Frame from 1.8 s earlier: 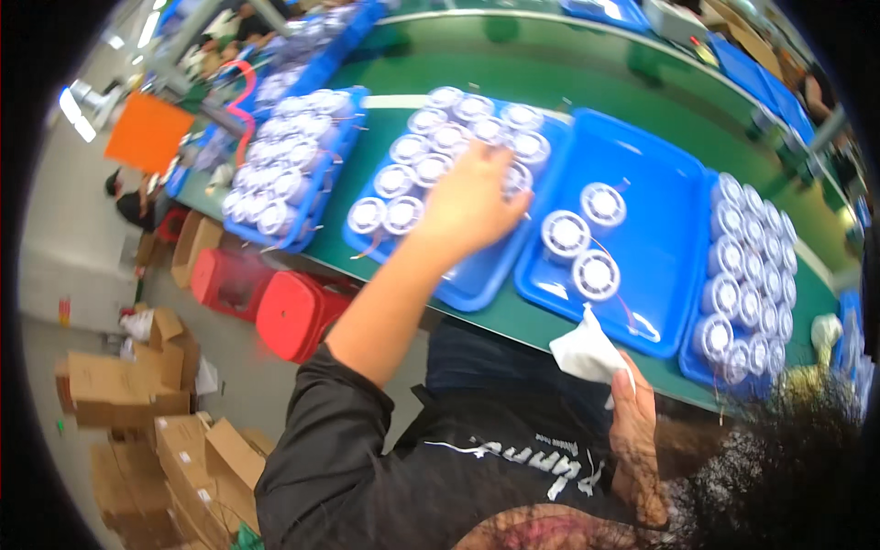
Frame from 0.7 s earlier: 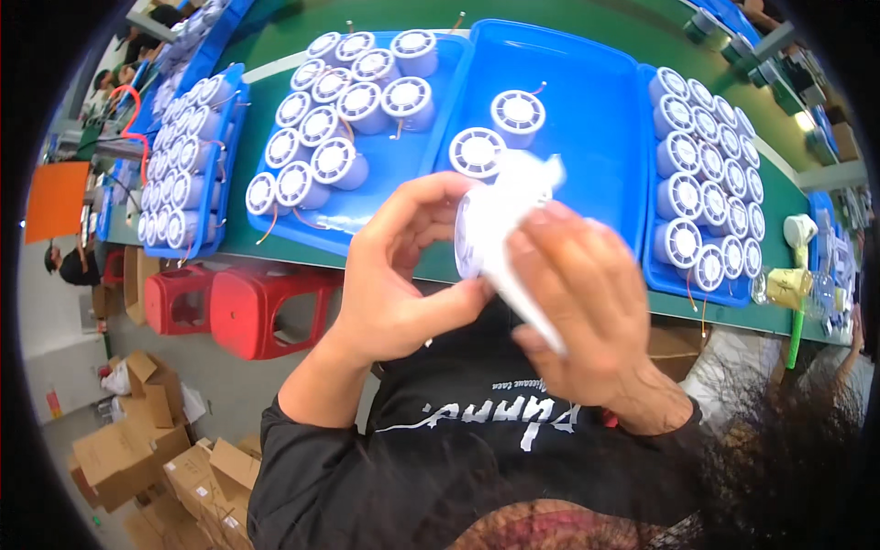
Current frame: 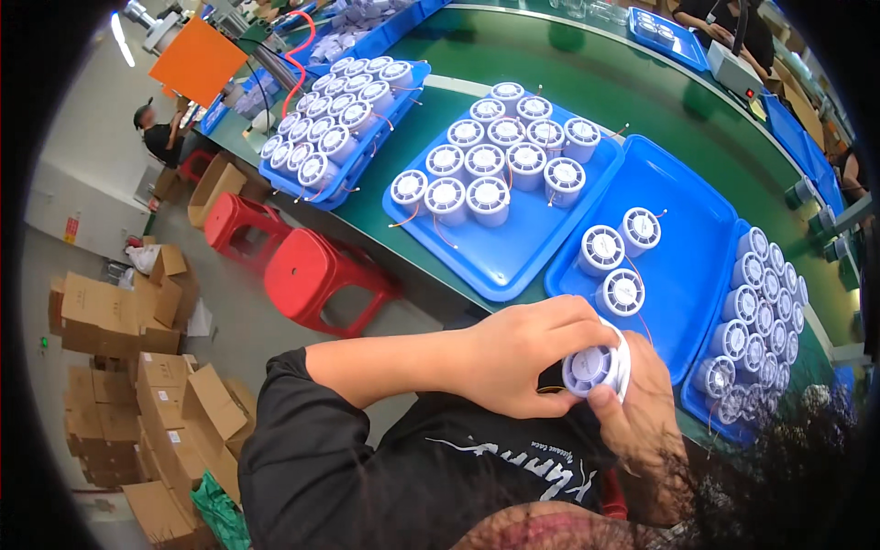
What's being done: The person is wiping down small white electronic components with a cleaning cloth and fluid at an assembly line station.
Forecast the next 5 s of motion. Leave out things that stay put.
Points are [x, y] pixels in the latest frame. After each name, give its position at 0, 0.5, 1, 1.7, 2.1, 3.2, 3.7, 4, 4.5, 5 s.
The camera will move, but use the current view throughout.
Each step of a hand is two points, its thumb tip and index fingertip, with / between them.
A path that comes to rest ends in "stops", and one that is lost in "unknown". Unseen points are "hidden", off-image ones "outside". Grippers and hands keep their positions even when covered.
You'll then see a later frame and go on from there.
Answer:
white cleaning cloth: [623, 364] [552, 461] [661, 377] [674, 369] [654, 364] [632, 366] [630, 373] [624, 376] [675, 369] [661, 355]
white cylindrical fan housing: [593, 368] [595, 419] [612, 326] [641, 326] [640, 333] [616, 335] [618, 340] [613, 345] [606, 340] [604, 336]
left hand: [577, 393]/[617, 338] [556, 427]/[616, 390] [583, 354]/[611, 280] [618, 347]/[638, 277] [606, 344]/[648, 294] [586, 357]/[610, 281] [588, 363]/[616, 290] [579, 359]/[617, 304] [582, 364]/[596, 298] [580, 356]/[592, 290]
right hand: [575, 395]/[598, 341] [655, 355]/[556, 390] [700, 369]/[672, 352] [711, 376]/[654, 346] [676, 345]/[651, 343] [641, 354]/[630, 351] [621, 369]/[633, 369] [643, 357]/[622, 365] [682, 367]/[680, 353] [690, 377]/[671, 354]

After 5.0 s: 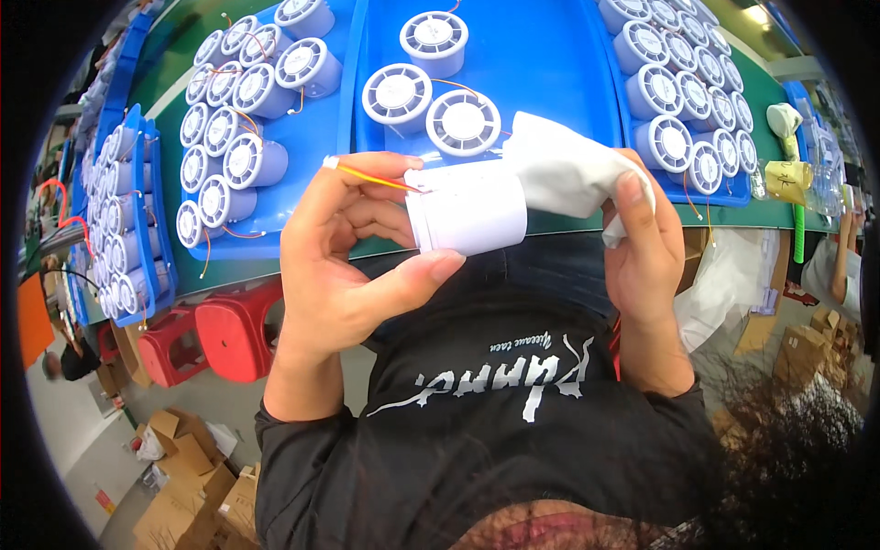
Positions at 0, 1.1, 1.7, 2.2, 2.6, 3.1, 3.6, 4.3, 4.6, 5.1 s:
white cleaning cloth: [571, 168] [601, 135] [595, 185] [579, 193] [580, 204] [571, 212] [644, 136] [563, 207] [574, 367] [644, 160]
white cylindrical fan housing: [466, 208] [493, 181] [507, 164] [520, 110] [522, 97] stops
white cylindrical fan housing: [308, 67] [308, 67] [308, 67] [308, 67] [308, 67] [311, 79] [447, 99] [531, 251] [573, 320] [534, 165]
left hand: [452, 257]/[406, 165] [459, 229]/[433, 128] [459, 218]/[421, 101] [478, 155]/[491, 61] [442, 69]/[416, 33] [293, 109]/[309, 52] [423, 169]/[371, 58] [504, 273]/[522, 209] [523, 350]/[574, 268] [510, 228]/[466, 119]
right hand: [629, 177]/[586, 157] [673, 145]/[613, 104] [647, 167]/[592, 150] [623, 167]/[576, 168] [624, 180]/[585, 180] [613, 178]/[570, 184] [693, 182]/[642, 122] [536, 236]/[504, 195] [565, 204]/[497, 276] [653, 177]/[596, 138]

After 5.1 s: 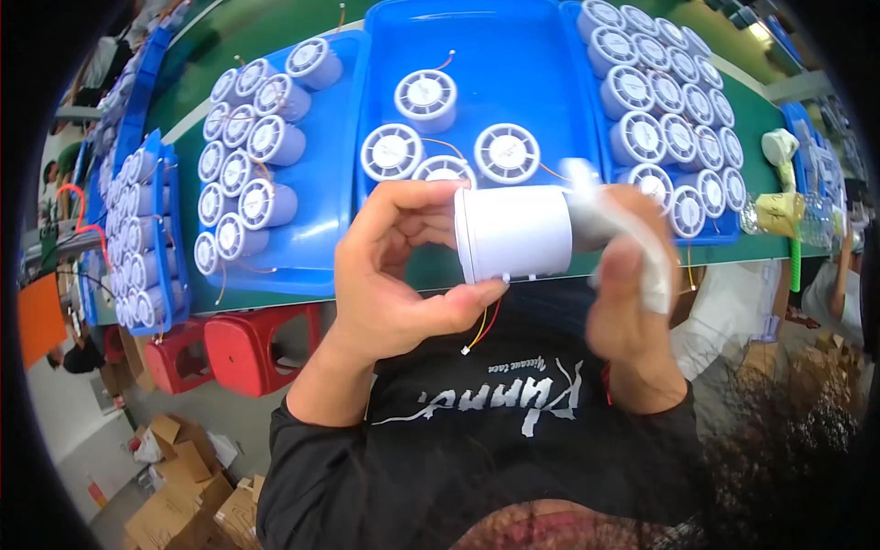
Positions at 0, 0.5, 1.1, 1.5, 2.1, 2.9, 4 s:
white cleaning cloth: [619, 227] [585, 286] [560, 295] [574, 252] [561, 274] [527, 285] [518, 190]
white cylindrical fan housing: [513, 234] [519, 233] [522, 244] [521, 226] [512, 227] [499, 238] [490, 242]
left hand: [493, 286]/[457, 186] [500, 276]/[464, 189] [517, 288]/[490, 206] [501, 278]/[487, 177] [491, 281]/[466, 171] [463, 274]/[448, 182] [468, 290]/[439, 189]
right hand: [620, 249]/[578, 201] [593, 273]/[536, 243] [573, 278]/[554, 230] [591, 206]/[554, 195] [582, 230]/[555, 211] [514, 274]/[532, 253] [518, 273]/[519, 208]

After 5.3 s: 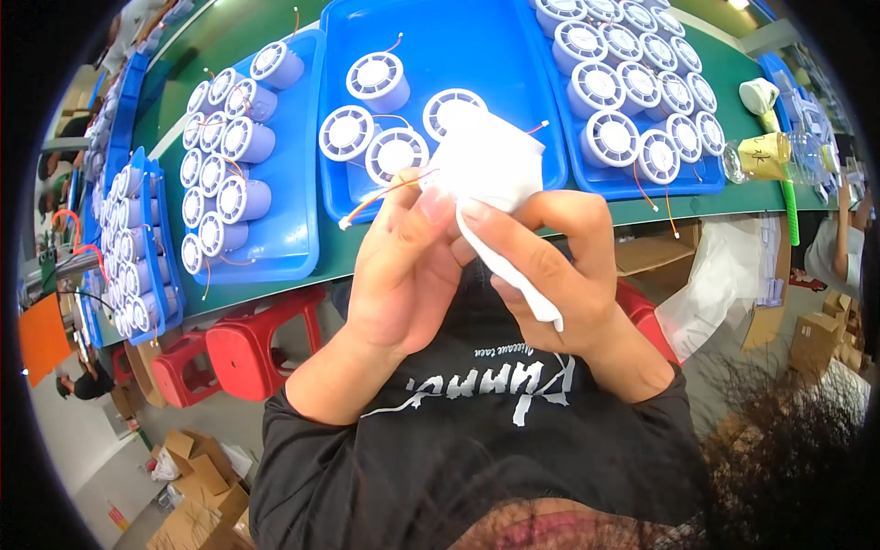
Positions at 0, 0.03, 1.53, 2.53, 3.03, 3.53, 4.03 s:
white cleaning cloth: [492, 186] [492, 186] [566, 219] [532, 228] [487, 245] [512, 244] [520, 233]
white cylindrical fan housing: [472, 176] [471, 177] [490, 198] [436, 78] [419, 84] stops
white cylindrical fan housing: [276, 66] [276, 66] [276, 66] [276, 66] [278, 61] [344, 50] [441, 215]
left hand: [426, 187]/[460, 158] [427, 190]/[457, 159] [449, 237]/[419, 172] [428, 96]/[434, 53] [291, 62]/[257, 39] [337, 88]/[339, 21] [419, 267]/[417, 188]
right hand: [508, 259]/[500, 208] [495, 264]/[478, 220] [594, 190]/[547, 186] [558, 202]/[526, 212] [504, 220]/[478, 231] [533, 207]/[502, 224] [521, 190]/[485, 209]

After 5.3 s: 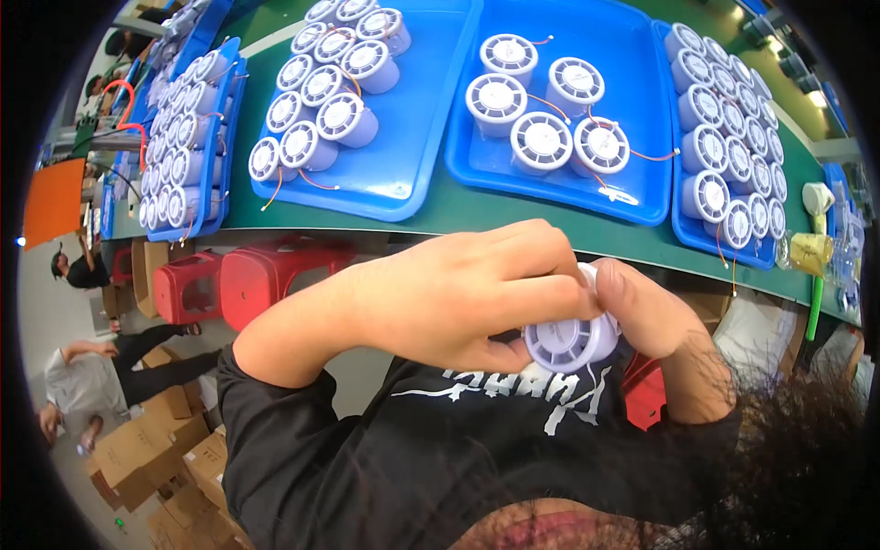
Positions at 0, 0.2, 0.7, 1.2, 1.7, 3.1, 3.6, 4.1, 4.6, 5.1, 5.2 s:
white cleaning cloth: [591, 279] [571, 375] [648, 262] [614, 247] [615, 256] [625, 229] [632, 223] [660, 174] [637, 204] [495, 250] [495, 268]
white cylindrical fan housing: [569, 334] [559, 294] [583, 198] [577, 203] [591, 201] [593, 193] [591, 187] [563, 157] [568, 142] [573, 128] [565, 123]
left hand: [524, 334]/[574, 305] [501, 309]/[542, 245] [562, 241]/[540, 148] [539, 230]/[553, 158] [544, 248]/[555, 166] [558, 220]/[555, 142] [543, 224]/[560, 149] [523, 196]/[508, 117] unknown
right hand: [595, 260]/[536, 312] [605, 237]/[539, 284] [730, 276]/[599, 206] [637, 194]/[602, 211] [630, 216]/[605, 222] [597, 231]/[611, 218] [650, 157]/[611, 164] [699, 190]/[677, 153] [685, 193]/[653, 167] [552, 304]/[533, 257] [565, 304]/[538, 269]

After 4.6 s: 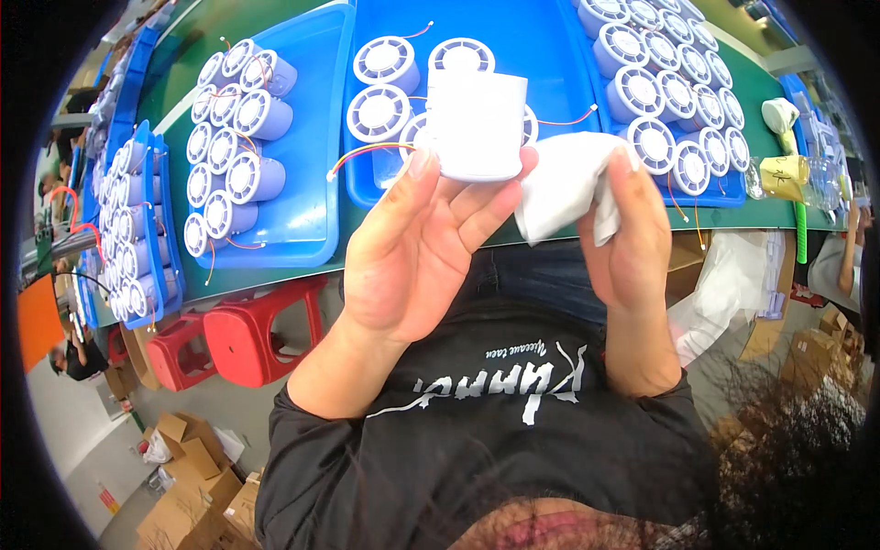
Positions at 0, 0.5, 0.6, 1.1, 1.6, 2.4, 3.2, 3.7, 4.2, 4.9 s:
white cleaning cloth: [567, 181] [398, 289] [406, 304] [420, 296] [499, 290] [472, 281] [534, 255] [484, 123] [506, 220] [548, 297]
white cylindrical fan housing: [455, 145] [459, 127] [447, 125] [462, 132] [523, 107] [529, 78] stops
white cylindrical fan housing: [267, 74] [267, 74] [267, 74] [267, 74] [267, 74] [265, 78] [419, 46] [469, 153] [474, 246] [438, 198]
right hand: [619, 155]/[579, 134] [476, 326]/[438, 287] [490, 322]/[453, 293] [510, 294]/[463, 289] [557, 275]/[496, 281] [500, 317]/[471, 290] [591, 251]/[535, 241] [512, 190]/[495, 110] [469, 280]/[472, 205] [558, 213]/[502, 283]

